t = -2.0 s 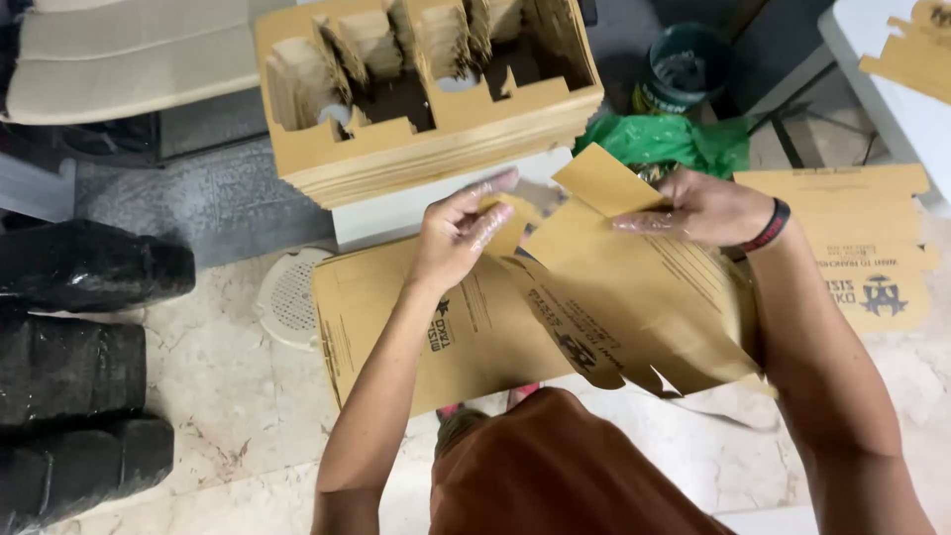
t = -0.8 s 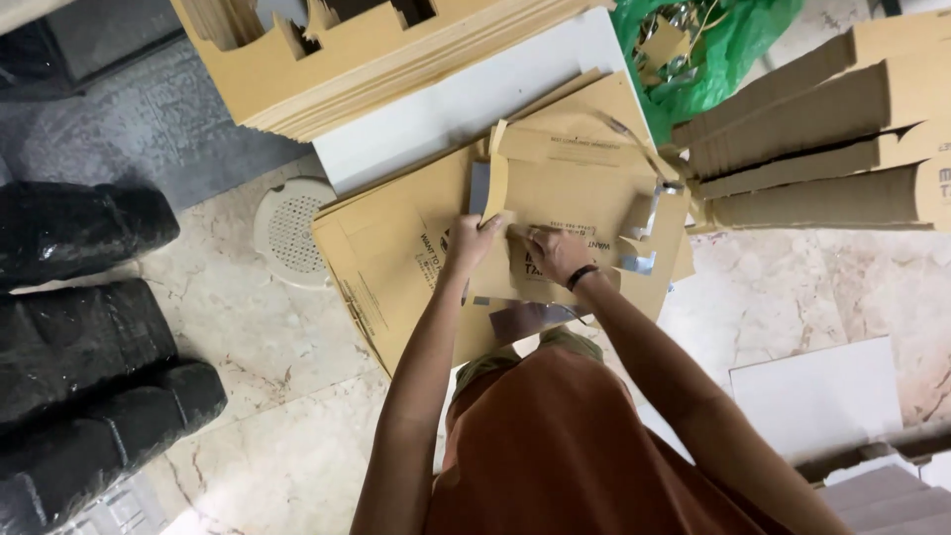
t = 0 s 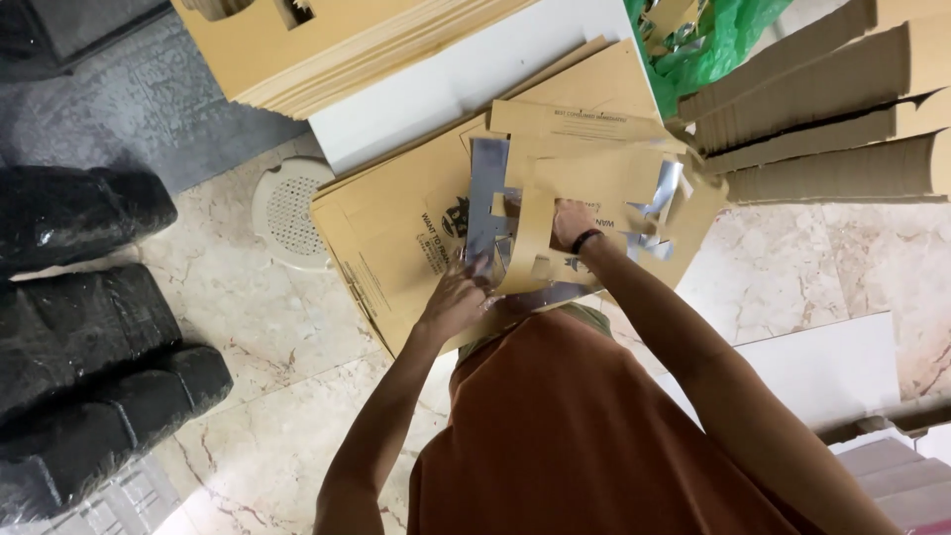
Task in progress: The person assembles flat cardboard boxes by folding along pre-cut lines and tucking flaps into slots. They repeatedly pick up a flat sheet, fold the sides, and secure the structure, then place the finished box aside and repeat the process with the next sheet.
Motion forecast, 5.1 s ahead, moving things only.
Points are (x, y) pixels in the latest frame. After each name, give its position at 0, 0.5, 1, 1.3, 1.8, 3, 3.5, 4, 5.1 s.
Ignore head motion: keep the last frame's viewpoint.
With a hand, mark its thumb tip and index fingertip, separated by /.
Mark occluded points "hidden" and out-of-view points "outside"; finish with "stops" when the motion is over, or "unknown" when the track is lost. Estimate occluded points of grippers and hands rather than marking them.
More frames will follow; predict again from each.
printed cardboard box blank: (580, 201) (553, 199) (547, 192) (533, 175) (505, 171) (516, 258) (503, 265) (902, 160) outside
foil-backed cardboard offcut frame: (528, 223) (465, 126) (488, 192) (461, 110) (412, 160) (544, 105) (453, 148) (451, 176) (463, 156)
left hand: (508, 296)/(491, 295) (463, 171)/(494, 206) (466, 245)/(460, 242) (424, 149)/(467, 190) (413, 190)/(436, 202) (438, 234)/(434, 195) (399, 224)/(386, 196) (387, 244)/(376, 202) unknown
right hand: (557, 221)/(564, 222) (583, 233)/(569, 219) (519, 281)/(546, 273) (505, 272)/(517, 220) (506, 278)/(513, 267) (525, 224)/(542, 194) (533, 252)/(518, 247) outside outside

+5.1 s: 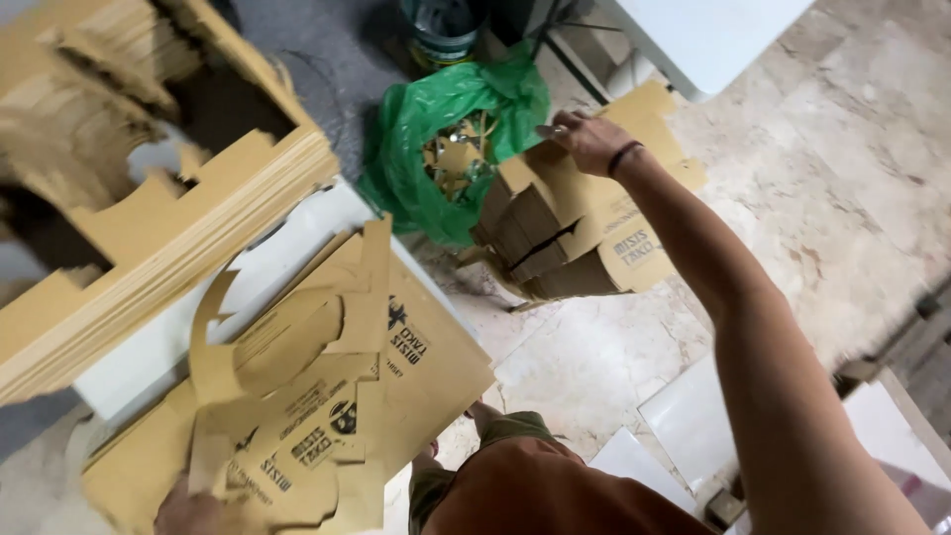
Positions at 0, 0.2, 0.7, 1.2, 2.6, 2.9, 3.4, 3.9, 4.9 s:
foil-backed cardboard offcut frame: (236, 390) (237, 386) (357, 438) (351, 394) (434, 328) (397, 294) (421, 289) (427, 196) (497, 133)
printed cardboard box blank: (297, 409) (297, 409) (297, 409) (297, 409) (297, 409) (297, 409) (297, 409) (297, 409) (280, 380)
right hand: (563, 146)/(550, 140) (510, 185)/(488, 155) (383, 344)/(368, 329) (394, 379)/(390, 366) (396, 327)/(389, 310) (386, 324)/(402, 305) (429, 289)/(426, 282) (419, 210)/(414, 203) (251, 316)/(244, 291)

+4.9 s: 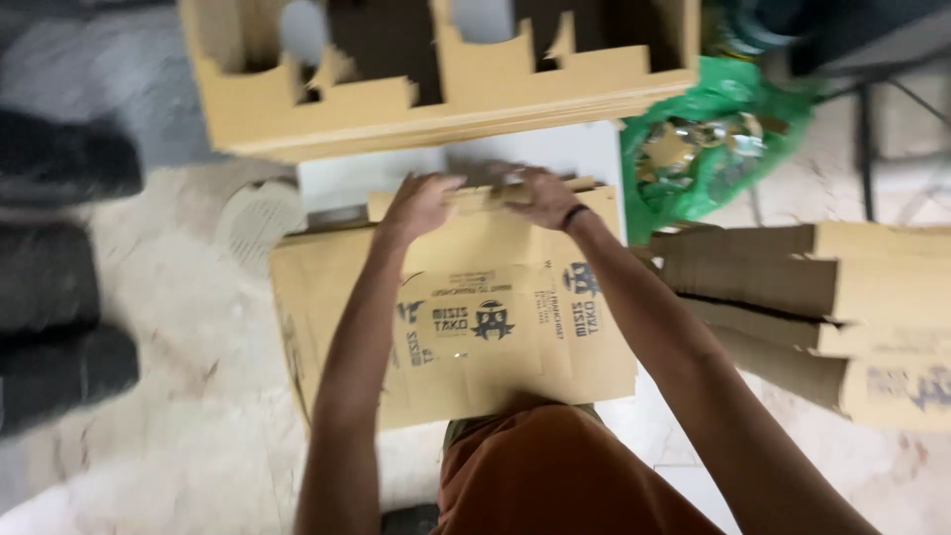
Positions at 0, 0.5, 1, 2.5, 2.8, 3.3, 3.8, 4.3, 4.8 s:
printed cardboard box blank: (468, 267) (460, 316) (563, 347) (868, 299) (882, 303) stops
bunch of printed die-cut cardboard sheets: (453, 357) (453, 357) (453, 357) (453, 357) (453, 357) (453, 357) (444, 312) (449, 305) (432, 317)
left hand: (448, 206)/(462, 179) (426, 272)/(444, 261) (518, 324)/(531, 296) (816, 247)/(858, 205) (829, 254)/(902, 194) (349, 347)/(296, 330) (302, 372)/(280, 346) (301, 363)/(276, 338) (275, 416)/(277, 391)
right hand: (497, 204)/(500, 176) (534, 311)/(515, 278) (674, 349)/(688, 341) outside outside (632, 350)/(650, 341) (596, 347)/(613, 337) (590, 364)/(607, 352) (605, 359)/(618, 345)

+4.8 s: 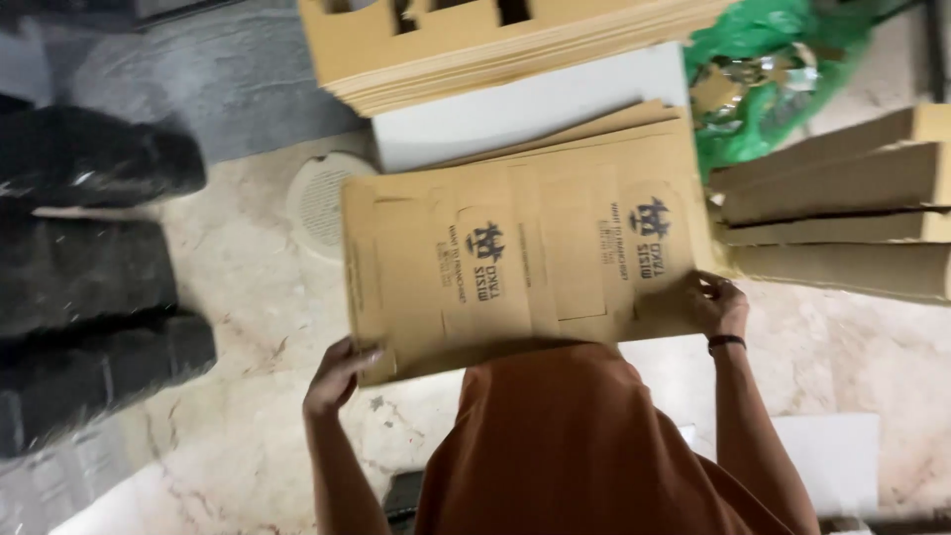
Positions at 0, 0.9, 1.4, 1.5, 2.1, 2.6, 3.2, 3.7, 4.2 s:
bunch of printed die-cut cardboard sheets: (523, 250) (544, 243) (554, 246) (541, 241) (529, 244) (527, 244) (531, 239) (528, 241) (521, 257)
left hand: (388, 348)/(384, 328) (409, 339)/(371, 330) (410, 358)/(411, 349) (412, 353)/(399, 342) (419, 355)/(414, 357) (420, 356)/(411, 360) (414, 357)/(409, 350) (416, 341)/(379, 320) (662, 145)/(667, 117)
right hand: (690, 288)/(701, 274) (701, 270)/(709, 267) (706, 271)/(708, 267) (700, 275)/(697, 267) (694, 262)/(698, 262) (705, 274)/(715, 264) (709, 268)/(710, 268) (701, 259)/(705, 273) (681, 302)/(707, 295)

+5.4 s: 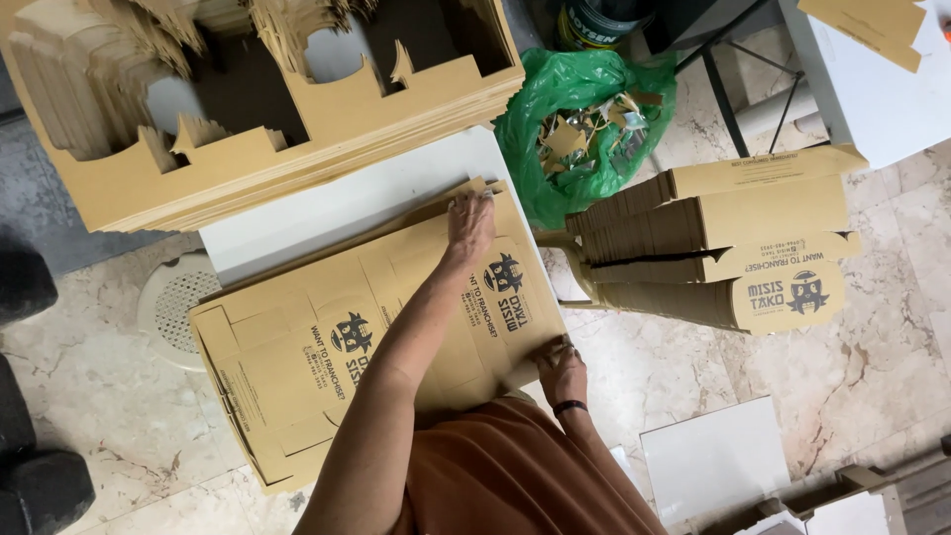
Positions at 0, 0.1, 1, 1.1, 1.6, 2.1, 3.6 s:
bunch of printed die-cut cardboard sheets: (386, 339) (387, 339) (405, 339) (404, 334) (398, 346) (408, 383) (410, 361)
left hand: (484, 215)/(483, 201) (485, 212)/(484, 199) (477, 234)/(471, 206) (471, 234)/(466, 203) (319, 348)/(271, 326) (255, 472)/(256, 454) (519, 363)/(480, 307)
right hand: (537, 360)/(556, 358) (538, 360)/(557, 358) (539, 339)/(549, 314) (533, 367)/(530, 351) (529, 368)/(529, 359) (555, 421)/(550, 412) (541, 373)/(552, 368)

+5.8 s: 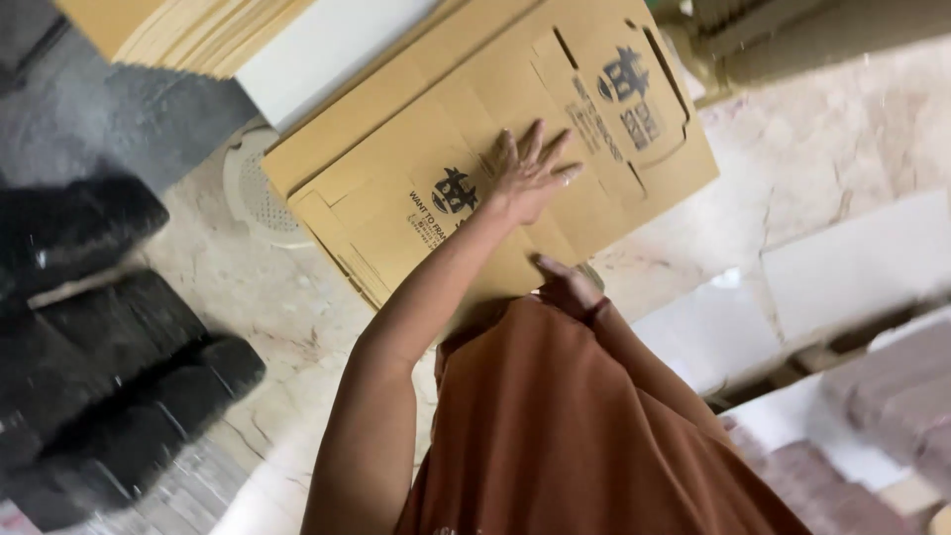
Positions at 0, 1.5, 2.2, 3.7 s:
left hand: (516, 213)/(572, 173) (592, 193)/(601, 155) (602, 187)/(614, 118) (566, 195)/(590, 167)
right hand: (544, 256)/(537, 248) (612, 214)/(594, 234) (619, 197)/(608, 212) (610, 202)/(610, 194)

